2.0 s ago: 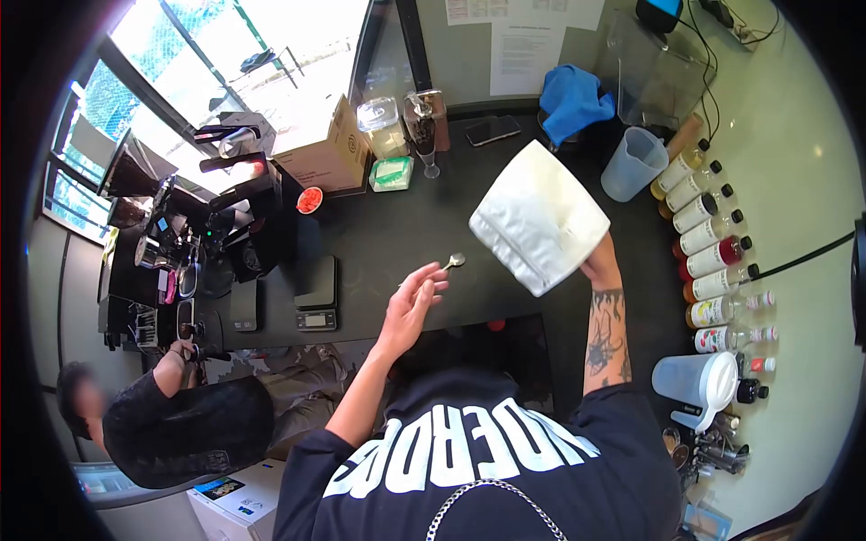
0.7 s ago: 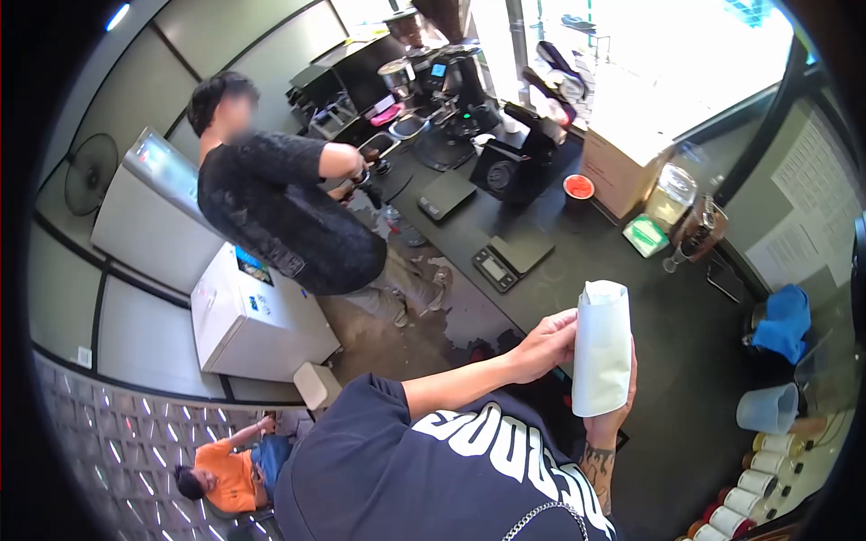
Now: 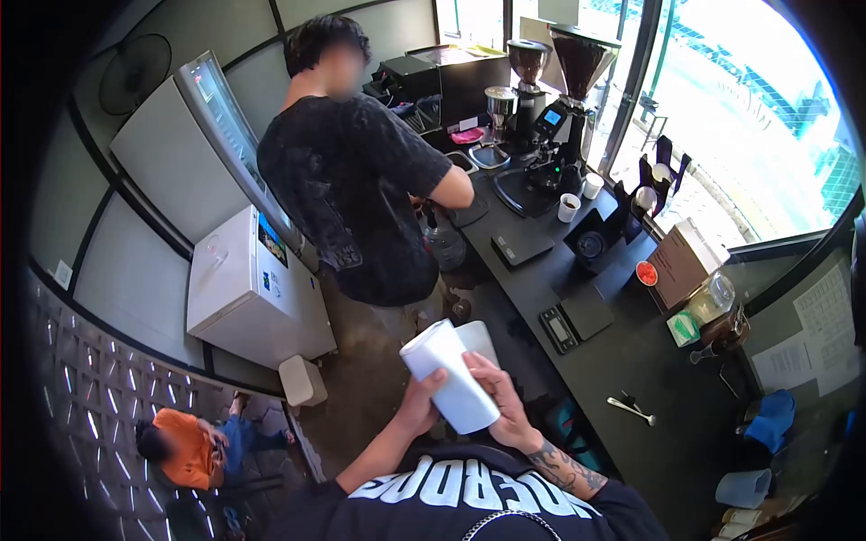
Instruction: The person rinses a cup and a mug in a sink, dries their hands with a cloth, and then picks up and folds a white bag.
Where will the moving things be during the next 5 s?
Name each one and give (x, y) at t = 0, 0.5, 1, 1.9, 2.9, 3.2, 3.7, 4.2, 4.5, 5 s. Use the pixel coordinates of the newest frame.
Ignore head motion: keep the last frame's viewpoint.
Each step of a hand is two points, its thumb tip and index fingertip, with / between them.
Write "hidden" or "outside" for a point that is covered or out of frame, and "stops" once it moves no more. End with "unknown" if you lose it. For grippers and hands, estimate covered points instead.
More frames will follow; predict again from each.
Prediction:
white pouch bag: (452, 375) (241, 351) (248, 315) (247, 280) (260, 226) (281, 203) (311, 161) (329, 136) (350, 135) (359, 120)
left hand: (439, 374)/(447, 355) (231, 356)/(250, 342) (222, 328)/(236, 318) (236, 291)/(241, 283) (253, 228)/(246, 228) (273, 195)/(265, 193) (301, 163)/(301, 164) (323, 131)/(325, 136) (346, 129)/(349, 133) (366, 107)/(364, 120)
right hand: (468, 406)/(471, 374) (263, 383)/(242, 347) (250, 304)/(257, 299) (251, 268)/(248, 268) (270, 220)/(264, 231) (294, 204)/(287, 214) (326, 148)/(316, 162) (332, 134)/(338, 137) (353, 134)/(358, 139) (357, 122)/(367, 123)

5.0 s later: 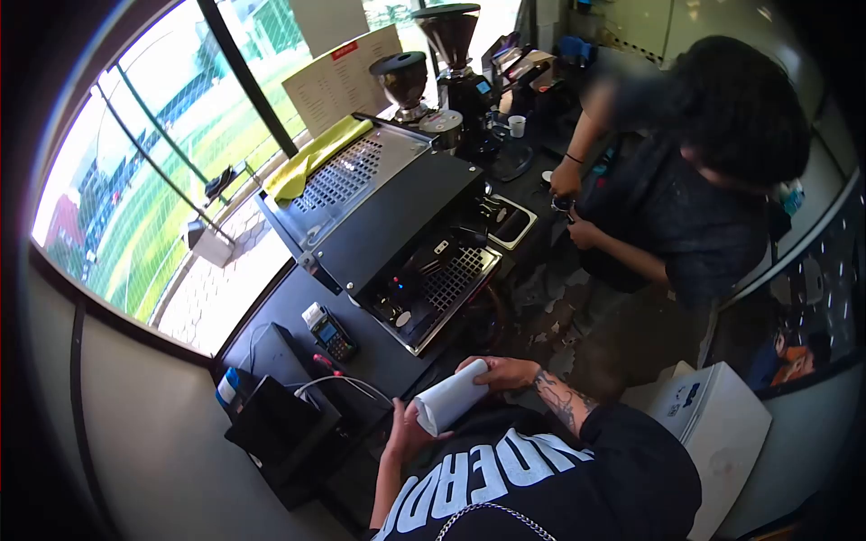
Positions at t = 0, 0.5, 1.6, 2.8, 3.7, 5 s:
white pouch bag: (452, 396) (436, 420) (348, 450) (385, 446) (402, 521) (370, 516)
left hand: (406, 399)/(436, 397) (406, 421)/(418, 419) (310, 443)/(334, 433) (380, 503)/(385, 484) outside/(396, 538) outside/(378, 540)
right hand: (471, 385)/(456, 375) (470, 403)/(457, 393) (428, 445)/(410, 425) (409, 504)/(406, 488) outside/(429, 533) outside/(391, 535)

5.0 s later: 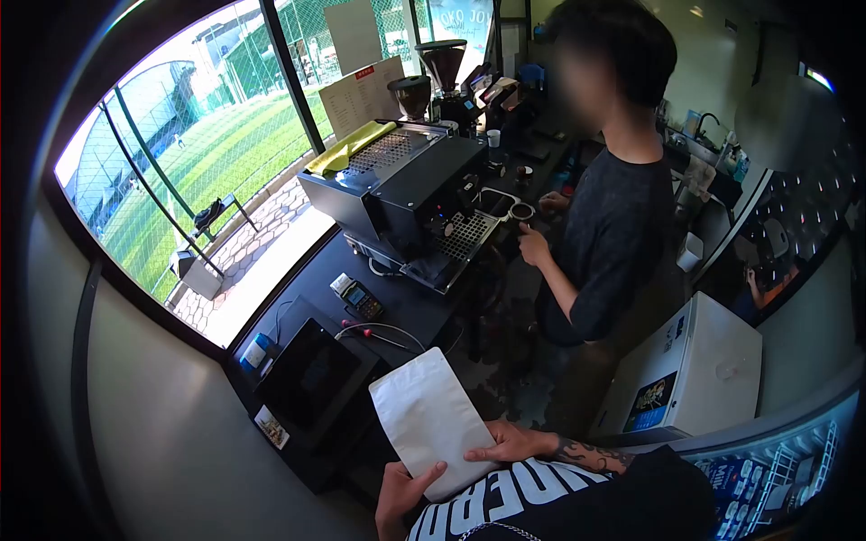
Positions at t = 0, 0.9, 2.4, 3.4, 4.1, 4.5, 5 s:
white pouch bag: (432, 422) (433, 430) (454, 435) (459, 439) (465, 450) (465, 470) (463, 459)
left hand: (441, 465)/(440, 461) (441, 470)/(442, 463) (456, 463)/(436, 442) (441, 449)/(440, 444) (445, 455)/(420, 424) (441, 461)/(442, 455) (456, 482)/(439, 464)
right hand: (468, 459)/(455, 445) (465, 450)/(462, 450) (471, 445)/(469, 438) (473, 428)/(461, 424) (475, 434)/(453, 404) (474, 445)/(461, 448) (491, 465)/(470, 448)

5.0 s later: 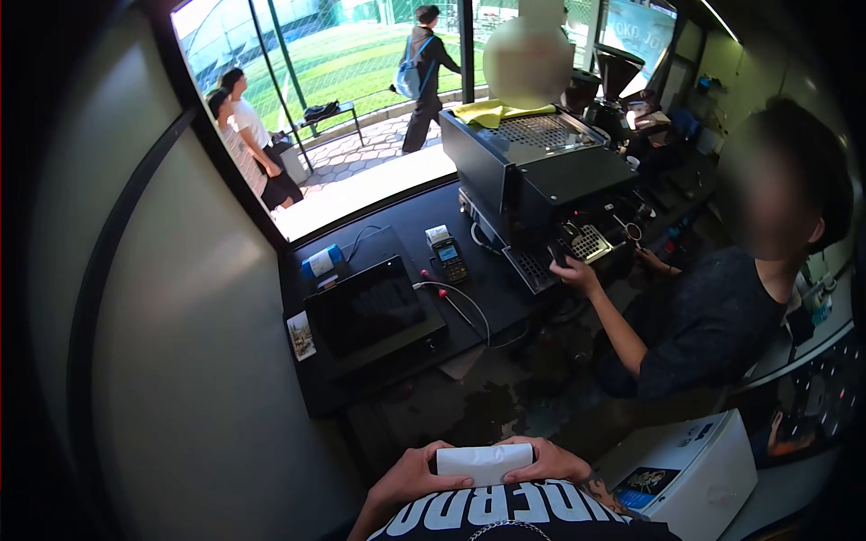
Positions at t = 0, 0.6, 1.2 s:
white pouch bag: (484, 464) (477, 406) (495, 411)
left hand: (470, 484)/(458, 457) (470, 423)/(460, 409) (488, 421)/(490, 424)
right hand: (507, 482)/(494, 455) (527, 403)/(502, 388) (500, 416)/(494, 417)

